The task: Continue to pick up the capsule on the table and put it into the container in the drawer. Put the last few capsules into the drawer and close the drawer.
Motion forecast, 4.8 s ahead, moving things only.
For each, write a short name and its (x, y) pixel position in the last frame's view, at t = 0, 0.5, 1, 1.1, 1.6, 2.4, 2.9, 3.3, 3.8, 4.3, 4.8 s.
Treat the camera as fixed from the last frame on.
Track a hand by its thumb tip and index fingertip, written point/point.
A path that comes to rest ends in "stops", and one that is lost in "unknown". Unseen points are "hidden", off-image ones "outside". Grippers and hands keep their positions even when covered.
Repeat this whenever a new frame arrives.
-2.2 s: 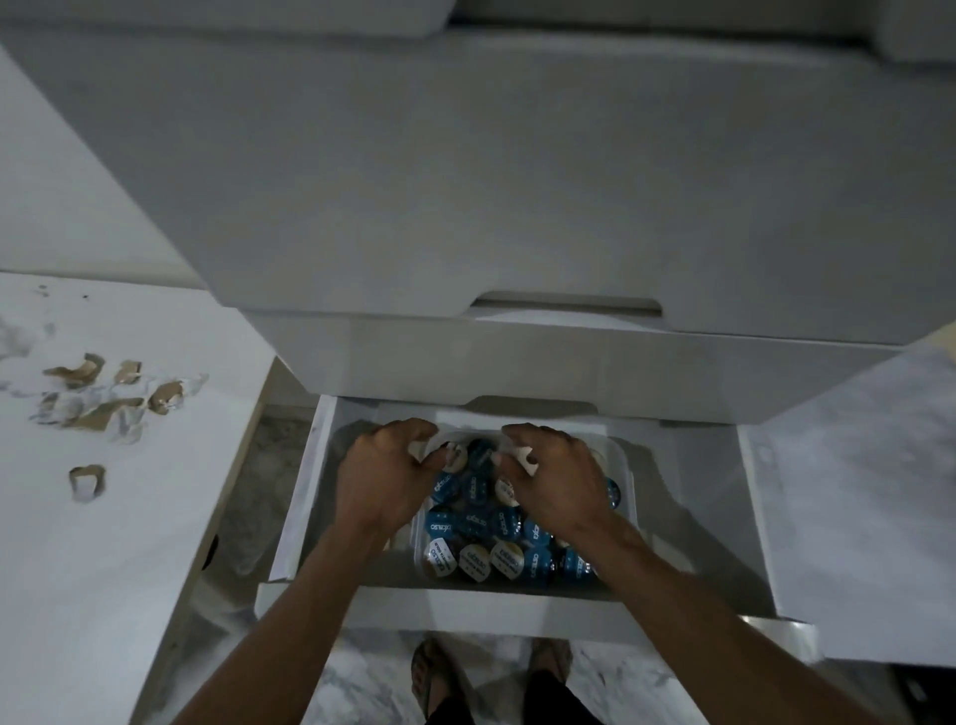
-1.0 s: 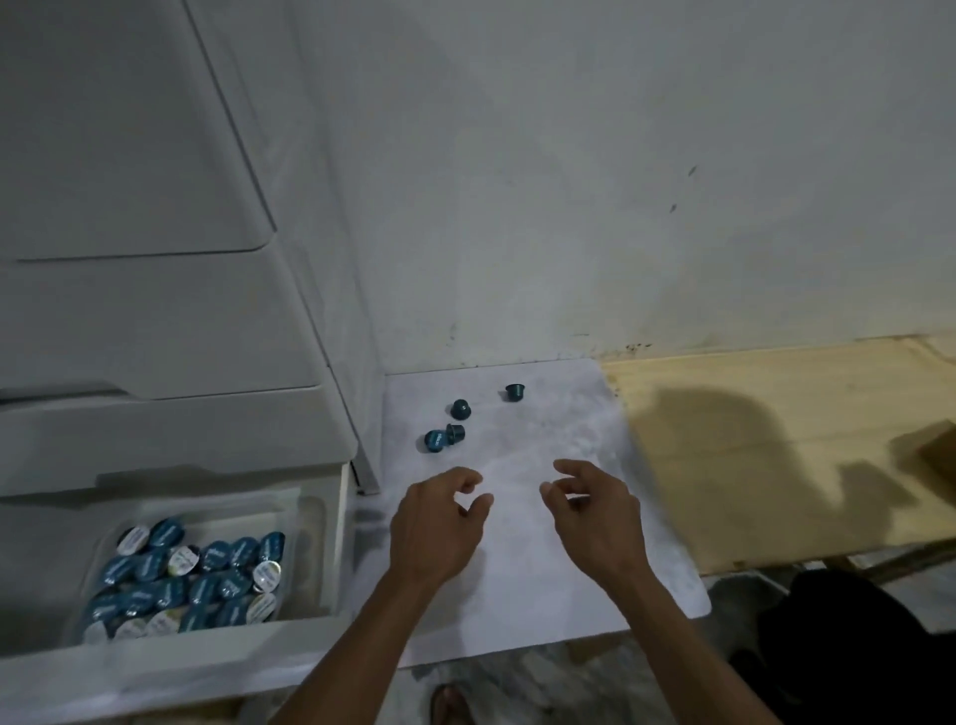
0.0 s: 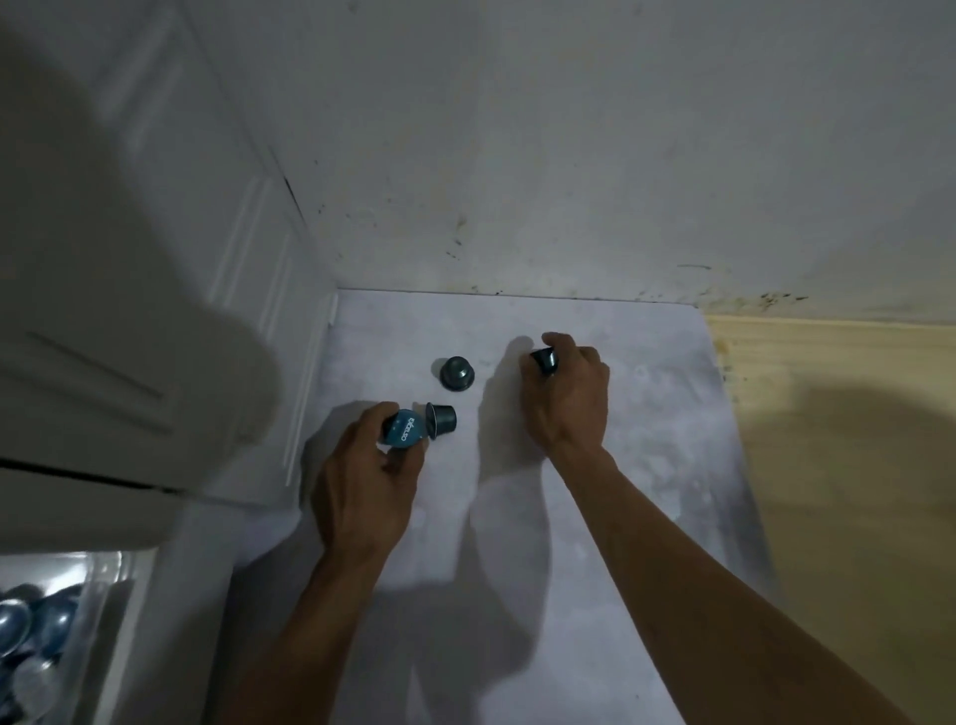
teal coffee capsule: (402, 429) (403, 429) (393, 476) (381, 513) outside outside outside outside outside outside outside
teal coffee capsule: (545, 360) (533, 377) (538, 427) (533, 451) outside outside outside outside outside outside outside
left hand: (422, 436)/(402, 421) (415, 440)/(402, 420) (414, 495)/(389, 470) (400, 536)/(376, 508) unknown
right hand: (532, 355)/(546, 335) (528, 393)/(537, 379) (532, 452)/(548, 427) (526, 483)/(544, 453) outside outside outside outside outside outside outside

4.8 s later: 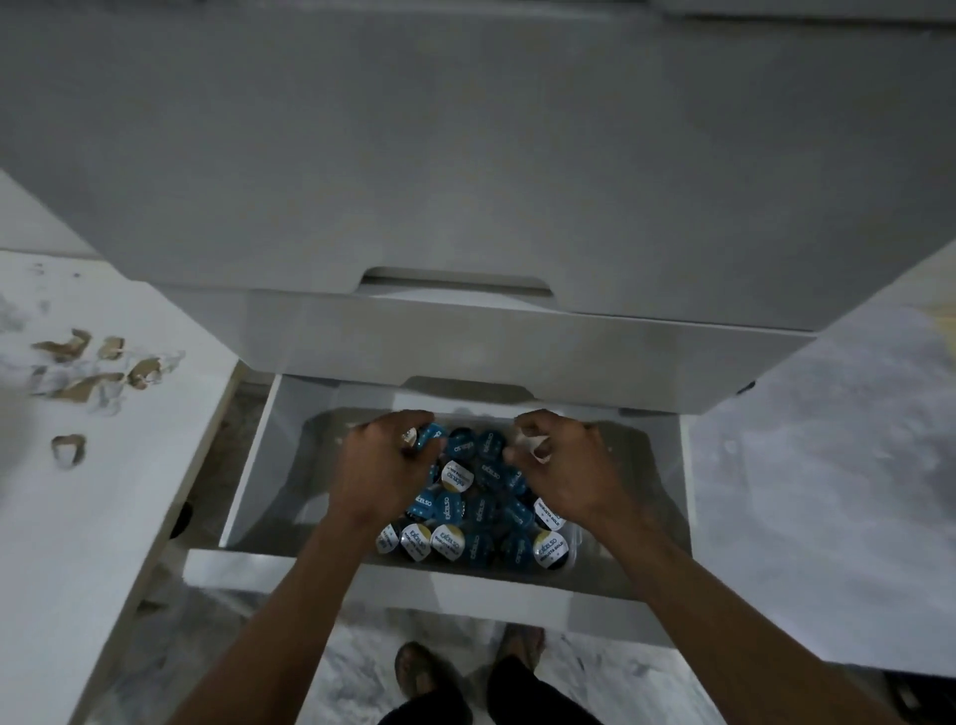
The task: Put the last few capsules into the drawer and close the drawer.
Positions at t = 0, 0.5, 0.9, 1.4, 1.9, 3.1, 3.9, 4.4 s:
teal coffee capsule: (738, 381) (738, 381) (738, 381) (738, 381) (740, 380) (733, 387) (669, 541) (467, 504)
dark coffee capsule with white lid: (742, 349) (742, 349) (742, 349) (742, 349) (742, 354) (811, 377) (834, 546) (612, 522)
left hand: (442, 437)/(434, 420) (518, 506)/(492, 471) (921, 572)/(871, 509) (842, 433)/(806, 418) (777, 368)/(733, 368) (764, 402)/(741, 384) (708, 599)/(695, 562) (492, 534)/(475, 503)
right hand: (508, 450)/(515, 421) (590, 529)/(608, 478) outside (921, 405)/(912, 375) (761, 360)/(735, 337) (821, 391)/(830, 375) (854, 590)/(862, 555) (615, 550)/(624, 537)

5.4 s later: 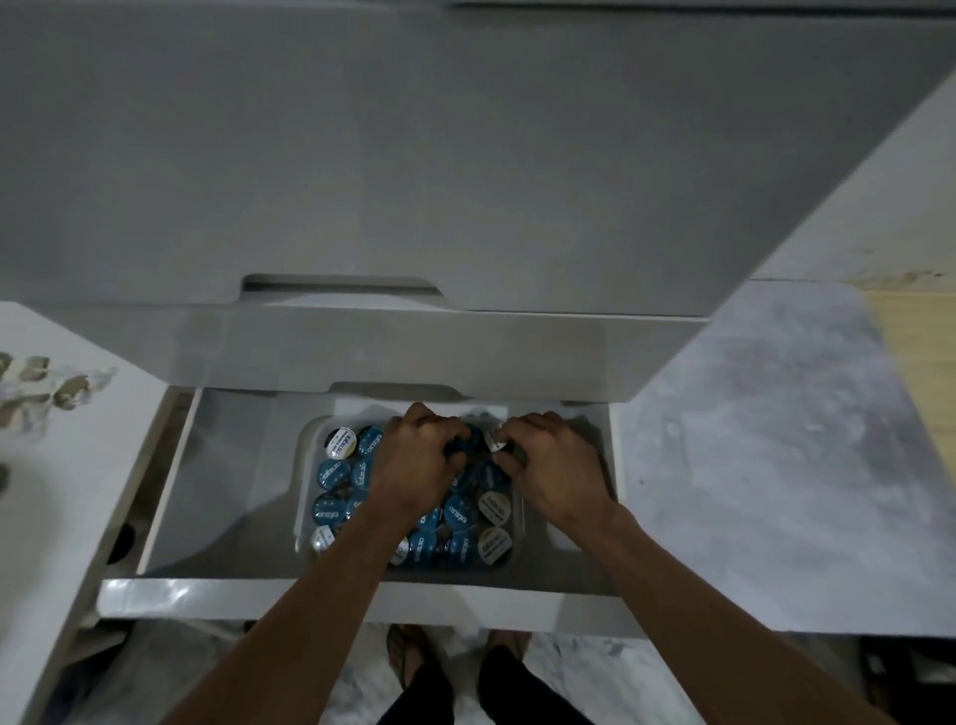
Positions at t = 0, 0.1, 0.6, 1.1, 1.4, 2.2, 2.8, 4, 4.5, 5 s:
white plastic drawer: (385, 604) (385, 604) (385, 604) (385, 604) (385, 604) (385, 604) (385, 604) (385, 604) (424, 476) (429, 419)
left hand: (457, 460)/(470, 432) (455, 459)/(468, 432) (453, 450)/(464, 447) (442, 462)/(448, 467) (449, 454)/(456, 456) (444, 463)/(448, 438) (401, 499)/(404, 462) (338, 685)/(262, 623) (341, 562)/(278, 520) (355, 467)/(291, 416)
right hand: (501, 450)/(497, 439) (497, 451)/(494, 440) (498, 449)/(491, 442) (512, 472)/(499, 460) (507, 471)/(493, 457) (495, 455)/(477, 427) (457, 493)/(465, 447) (451, 706)/(509, 654) (447, 565)/(499, 522) (453, 465)/(502, 422)

